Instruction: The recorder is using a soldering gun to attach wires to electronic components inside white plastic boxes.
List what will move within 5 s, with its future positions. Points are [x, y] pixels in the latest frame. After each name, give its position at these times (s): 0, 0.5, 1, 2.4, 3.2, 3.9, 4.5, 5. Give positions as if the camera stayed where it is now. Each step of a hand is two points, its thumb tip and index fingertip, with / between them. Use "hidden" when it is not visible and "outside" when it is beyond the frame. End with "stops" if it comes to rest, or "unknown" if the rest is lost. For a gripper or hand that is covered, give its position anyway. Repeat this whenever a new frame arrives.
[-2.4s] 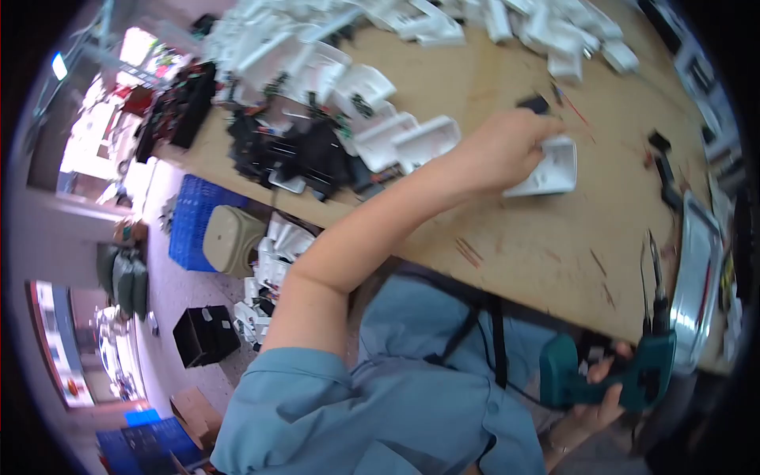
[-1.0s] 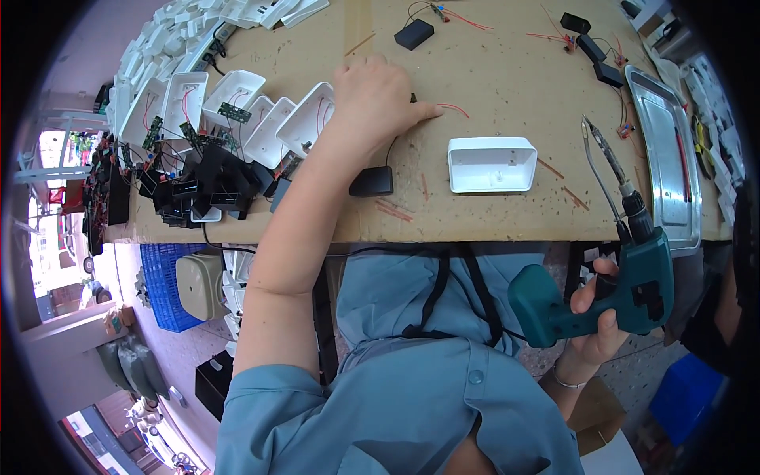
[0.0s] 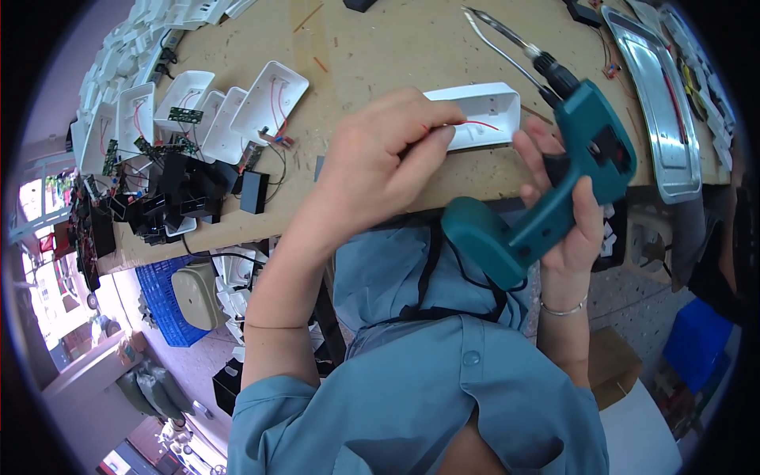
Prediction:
green soldering gun: [579, 154] [581, 162] [588, 172] [581, 162] [607, 270] [595, 254] [598, 265] [594, 257]
black module with circuit board and red wires: [321, 169] [346, 173] stops
left hand: [442, 133]/[453, 123] [477, 148]/[482, 138] [479, 153]/[486, 144] [485, 177]/[493, 166] [476, 120]/[471, 114] [475, 112]/[469, 108] [476, 123]/[468, 119] [480, 119]/[470, 115]
right hand: [589, 172]/[559, 122] [586, 173]/[553, 123] [588, 191]/[564, 133] [588, 196]/[544, 126] [577, 310]/[596, 248] [561, 292]/[582, 235] [568, 300]/[587, 243] [555, 298]/[581, 241]

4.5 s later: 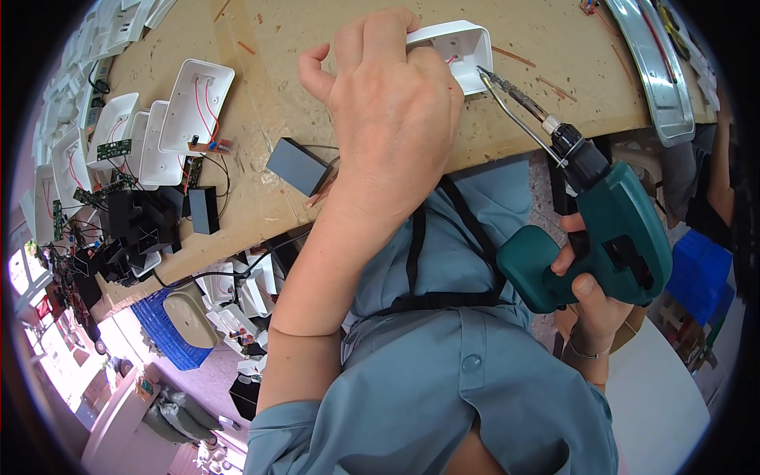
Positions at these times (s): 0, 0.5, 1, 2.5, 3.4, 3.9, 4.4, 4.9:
green soldering gun: [610, 228] [604, 219] [600, 201] stops
right hand: [584, 276]/[593, 201] [566, 271]/[586, 200] [563, 253]/[578, 187] [563, 263]/[588, 195] stops

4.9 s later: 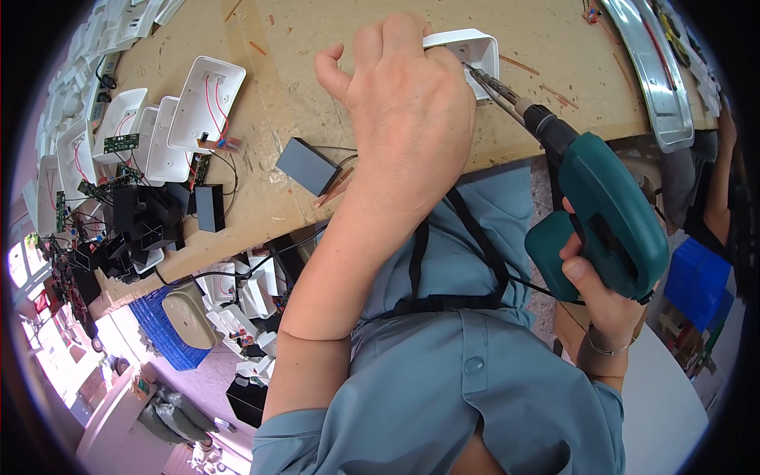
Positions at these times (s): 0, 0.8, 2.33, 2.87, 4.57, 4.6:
green soldering gun: [604, 207] [640, 245] [628, 237] [629, 234] [599, 218] [599, 218]
white plastic box: [463, 56] [452, 69] [435, 69] [435, 69] [462, 60] [462, 60]
left hand: [453, 79]/[441, 74] [451, 115]/[457, 90] [460, 134]/[470, 102] [459, 125]/[437, 96] [442, 63]/[439, 56] [442, 63]/[440, 56]
right hand: [566, 266]/[589, 196] [603, 286]/[622, 214] [596, 274]/[611, 207] [596, 273]/[612, 205] [556, 264]/[573, 204] [555, 264]/[573, 203]

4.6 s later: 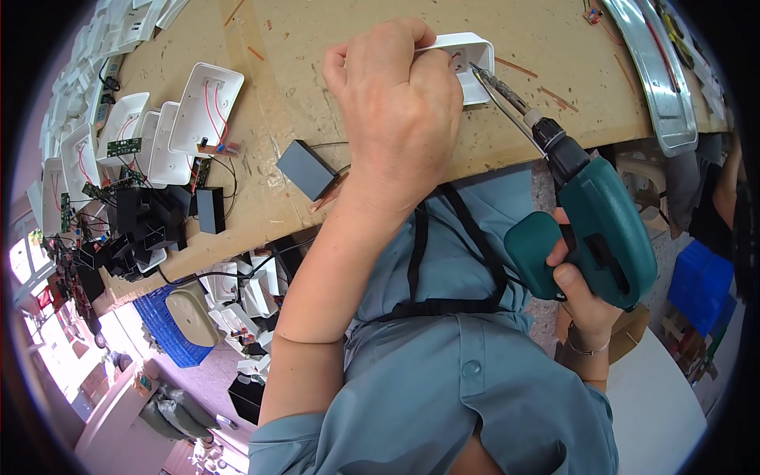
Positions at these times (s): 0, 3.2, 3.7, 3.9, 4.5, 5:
green soldering gun: [597, 223] [594, 208] [610, 234] [620, 240] [629, 225] [635, 221]
white plastic box: [458, 63] hidden [459, 62] [455, 60] [433, 72] [119, 110]
black module with circuit board and red wires: [306, 170] hidden [308, 170] [309, 168] [308, 171] [204, 184]
right hand: [552, 269]/[572, 208] [550, 259]/[572, 205] [556, 280]/[583, 212] [573, 281]/[596, 207] [597, 261]/[614, 199] [607, 251]/[623, 189]

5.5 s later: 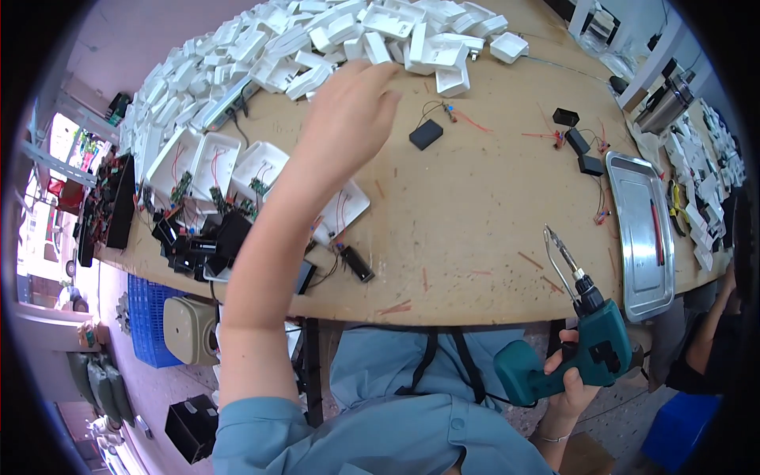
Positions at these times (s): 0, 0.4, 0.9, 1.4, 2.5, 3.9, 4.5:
green soldering gun: [594, 344] [609, 327] [609, 321] [608, 359] [614, 334] [604, 327] [575, 365]
white plastic box: [292, 174] [297, 180] [302, 187] stops
white plastic box: [444, 52] [458, 48] [523, 233] [518, 258] [507, 257] [507, 257] [513, 252]
black module with circuit board and red wires: [426, 134] [426, 134] [426, 134] [426, 134] [452, 151] [411, 266] [408, 263]
left hand: [404, 96]/[391, 73] [457, 51]/[445, 48] [480, 261]/[478, 255] [471, 280]/[487, 274] [426, 95]/[426, 89] [501, 285]/[503, 280] [497, 261]/[495, 256]
right hand: [573, 370]/[590, 324] [591, 348]/[599, 310] [596, 360]/[588, 325] [591, 384]/[602, 339] [602, 359]/[604, 315] [596, 356]/[589, 304] [544, 390]/[568, 349]

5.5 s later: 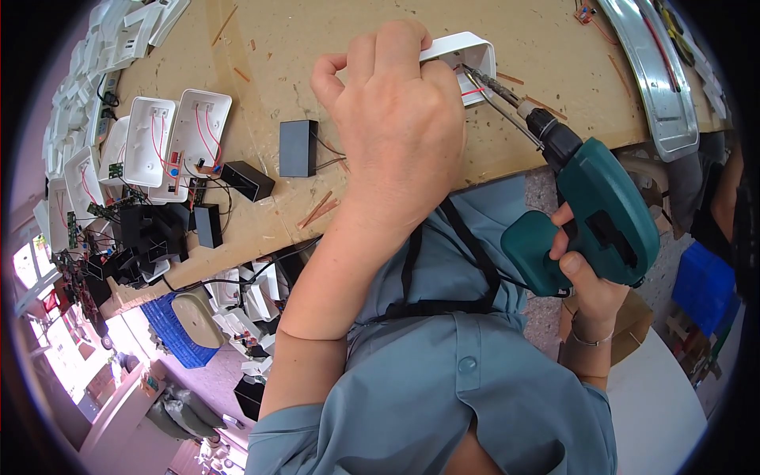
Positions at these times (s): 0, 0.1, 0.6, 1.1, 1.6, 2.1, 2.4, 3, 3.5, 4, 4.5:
green soldering gun: [598, 208] [599, 206] [600, 202] [597, 205] [600, 215] [594, 207] [594, 207] [606, 223] [628, 240] [631, 239] [630, 234]
white plastic box: [461, 63] [461, 63] [461, 62] [462, 63] [462, 63] [462, 63] [462, 64] [462, 63] [460, 64] [432, 70] [432, 70]
left hand: [436, 84]/[432, 79] [435, 85]/[432, 79] [435, 87]/[432, 82] [436, 86]/[433, 80] [438, 88]/[432, 83] [438, 86]/[434, 80] [435, 92]/[431, 87] [438, 86]/[431, 81] [440, 98]/[435, 83] [447, 145]/[476, 117] [458, 138]/[473, 103]
right hand: [561, 254]/[573, 195] [563, 252]/[577, 192] [563, 249]/[578, 196] [557, 255]/[575, 205] [557, 263]/[583, 197] [552, 259]/[575, 194] [553, 259]/[576, 193] [562, 274]/[584, 202] [596, 284]/[611, 206] [599, 281]/[614, 206] [598, 277]/[614, 202]

